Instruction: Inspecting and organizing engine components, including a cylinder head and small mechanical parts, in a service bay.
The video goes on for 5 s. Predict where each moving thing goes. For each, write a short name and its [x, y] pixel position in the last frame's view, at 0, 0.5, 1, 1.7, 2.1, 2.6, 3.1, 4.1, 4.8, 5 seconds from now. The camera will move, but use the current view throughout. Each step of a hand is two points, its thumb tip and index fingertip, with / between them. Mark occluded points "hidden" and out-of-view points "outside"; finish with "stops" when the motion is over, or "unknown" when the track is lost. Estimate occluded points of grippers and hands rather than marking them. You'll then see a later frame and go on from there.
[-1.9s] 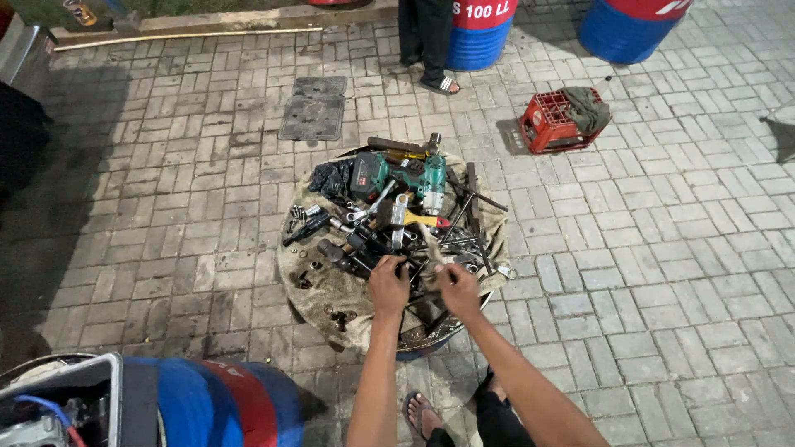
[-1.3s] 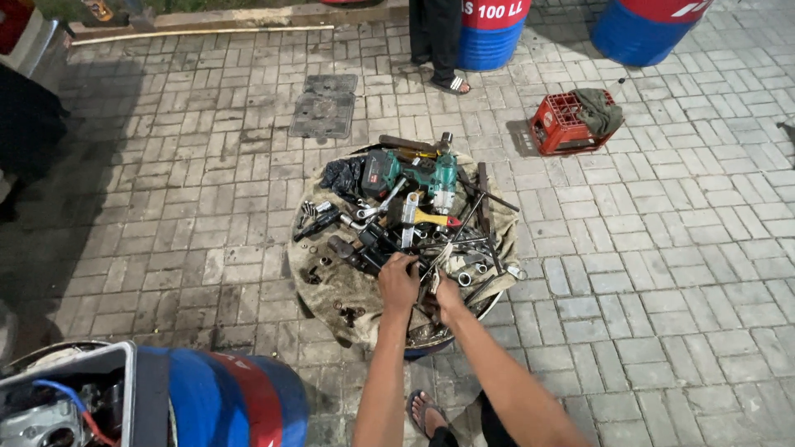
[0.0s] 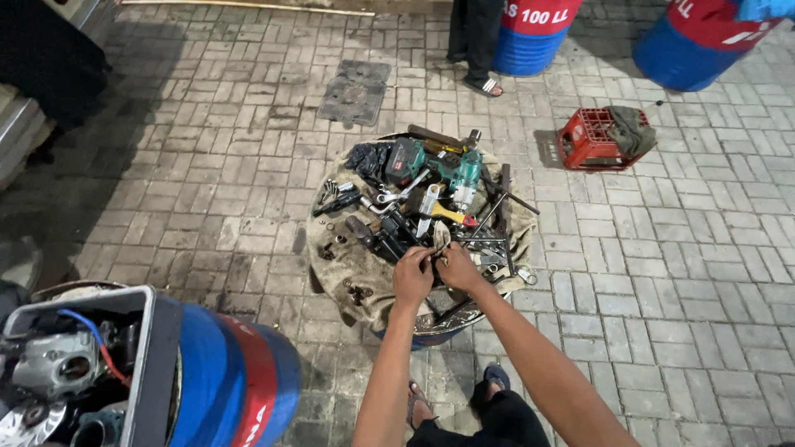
black metal engine mount bracket: [401, 240] [400, 244] [394, 242] [333, 283] [290, 302] [232, 394] [167, 418] [166, 343] [112, 362] [117, 367]
small beige rag: [441, 238] [450, 237] [445, 235] [343, 275] [282, 321] [192, 415] outside [16, 380] outside outside
left hand: [428, 258]/[435, 250] [401, 261]/[390, 258] [407, 247]/[399, 245] [321, 301]/[331, 286] [297, 331]/[287, 312] [239, 421]/[223, 394] [161, 411]/[200, 404] [200, 354]/[206, 341] [71, 378]/[101, 342] [84, 381]/[119, 349]
right hand: [437, 258]/[441, 261] [436, 258]/[452, 268] [442, 245]/[442, 249] [353, 309]/[344, 292] [302, 324]/[314, 321] [255, 368]/[275, 380] [161, 436]/[172, 410] [170, 371]/[167, 371] [132, 379]/[118, 339] [124, 375]/[116, 345]

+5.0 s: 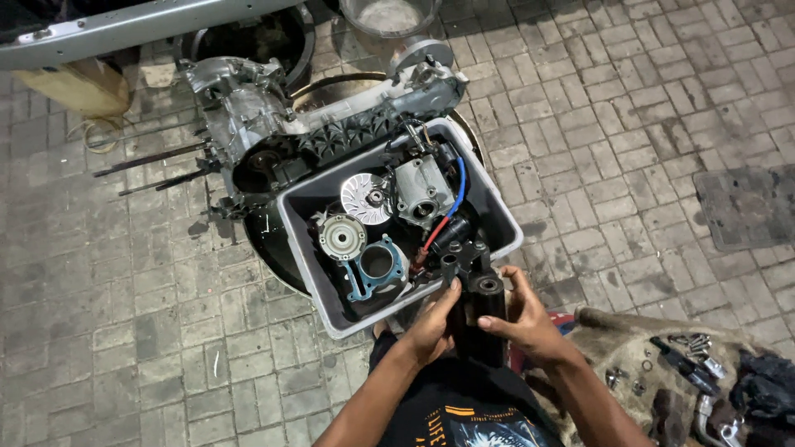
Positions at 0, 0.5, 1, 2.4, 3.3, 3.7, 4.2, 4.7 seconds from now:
black metal engine mount bracket: [476, 296] [485, 284] [472, 267] [443, 231] [450, 238] stops
small beige rag: [504, 281] [514, 277] [637, 396] hidden [630, 382] stops
left hand: [458, 281]/[485, 278] [469, 291]/[483, 279] [422, 251]/[468, 241] [429, 236]/[441, 241] [327, 210]/[330, 219] [357, 257]/[345, 246] [368, 262]/[356, 251] [386, 289]/[367, 243]
right hand: [481, 322]/[493, 279] [484, 305]/[515, 275] [651, 373]/[681, 375] [461, 229]/[450, 204] [473, 242]/[480, 197] [482, 254]/[494, 229] [483, 254]/[493, 248] [481, 250]/[497, 250]

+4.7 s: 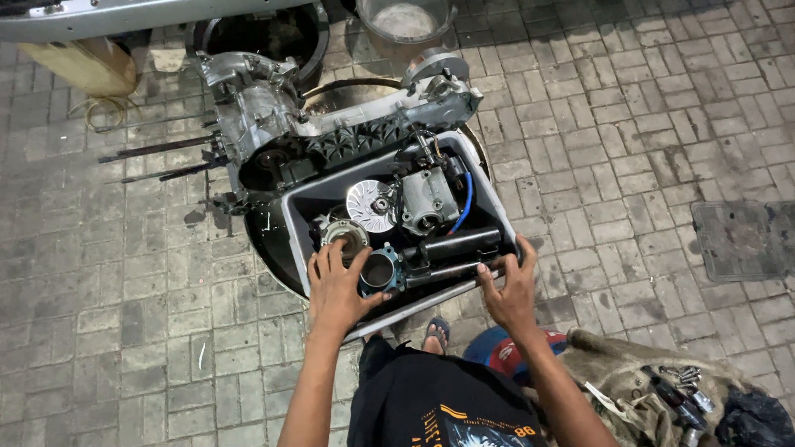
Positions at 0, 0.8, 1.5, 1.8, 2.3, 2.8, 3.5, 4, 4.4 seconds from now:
round metal clutch disc: [344, 238] [343, 238] [341, 230] [327, 233] [295, 267] [302, 292] [334, 304] [347, 299] [361, 306]
left hand: [383, 298]/[367, 251] [386, 299]/[371, 254] [366, 247]/[334, 215] [351, 241]/[320, 218] [264, 256]/[292, 230] [255, 287]/[299, 248] [293, 309]/[319, 290] [302, 296]/[336, 293] [323, 298]/[346, 300]
right hand: [481, 267]/[497, 268] [478, 263]/[496, 265] [476, 259]/[494, 264] [477, 261]/[496, 265] [478, 261]/[496, 265] [478, 263]/[495, 267] [478, 265]/[495, 268] [482, 267]/[508, 256] [433, 297]/[436, 285]

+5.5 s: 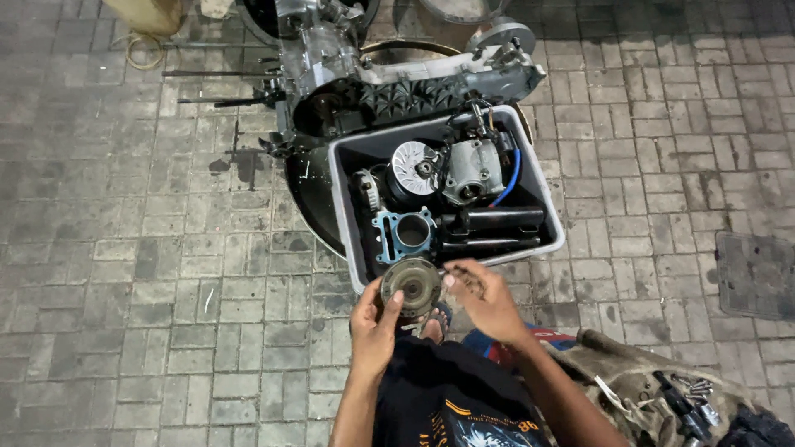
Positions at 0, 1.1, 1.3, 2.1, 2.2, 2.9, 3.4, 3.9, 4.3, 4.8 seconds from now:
round metal clutch disc: [411, 286] [319, 247] [324, 243] [314, 153] [317, 144] [334, 126] [336, 124] [336, 129] [361, 140] [371, 156]
left hand: [399, 293]/[395, 276] [299, 243]/[304, 232] [304, 238]/[310, 227] [296, 157]/[294, 139] [299, 150]/[299, 133] [311, 134]/[316, 107] [313, 131]/[319, 107] [316, 139]/[320, 119] [354, 149]/[356, 133] [361, 165]/[360, 155]
right hand: [447, 283]/[443, 268] [357, 195]/[368, 175] [356, 195]/[368, 173] [317, 224]/[349, 225] [331, 254]/[350, 223] [340, 255]/[354, 225] [342, 255]/[353, 227] [386, 236]/[393, 222] [418, 229]/[422, 218] [460, 233]/[463, 224]

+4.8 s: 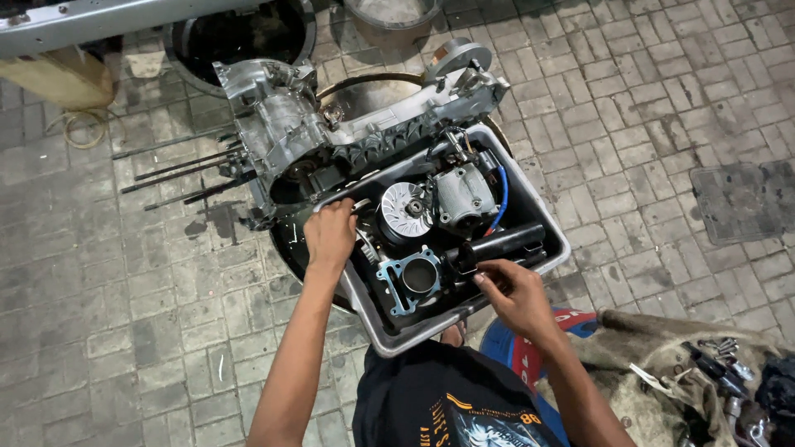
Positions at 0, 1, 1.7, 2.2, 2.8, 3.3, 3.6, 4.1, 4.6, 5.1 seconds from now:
small beige rag: [666, 392] [666, 392] [666, 392] [666, 392] [666, 392] [666, 392] [666, 392] [669, 402] [727, 419] [735, 441]
left hand: [353, 221]/[350, 211] [351, 223]/[354, 209] [353, 228]/[353, 222] [376, 251]/[365, 250] [389, 271]/[378, 264] [391, 273]/[379, 265] [391, 277]/[378, 267] [385, 271]/[372, 262] [376, 268]/[367, 261] [366, 263]/[350, 256]
right hand: [476, 277]/[476, 266] [514, 270]/[514, 263] [538, 276]/[569, 244] [473, 284]/[487, 253] [477, 296]/[480, 271] [490, 325]/[495, 299] [499, 346]/[500, 328] [664, 401]/[685, 390] [791, 442]/outside [731, 370]/[732, 362]

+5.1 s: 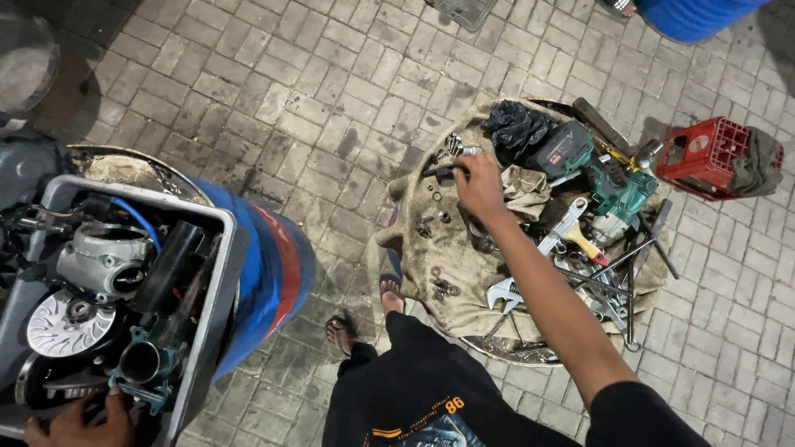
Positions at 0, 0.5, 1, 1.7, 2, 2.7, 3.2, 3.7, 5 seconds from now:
toothed metal gear assembly: [73, 390] [73, 390] [73, 390] [73, 390] [73, 390] [75, 394] [61, 401] [27, 402] [77, 327]
left hand: [111, 389]/[90, 399] [100, 393]/[88, 391] [203, 308]/[191, 307] outside outside [58, 401]/[62, 397] [22, 415]/[23, 413] outside [101, 370]/[112, 368]
right hand: [454, 167]/[453, 159] [442, 201]/[461, 170] [441, 229]/[430, 210] [435, 207]/[437, 195] [372, 217]/[366, 205] [45, 393]/[60, 375] [91, 403]/[73, 384] [39, 402]/[67, 380] [72, 336]/[108, 319]

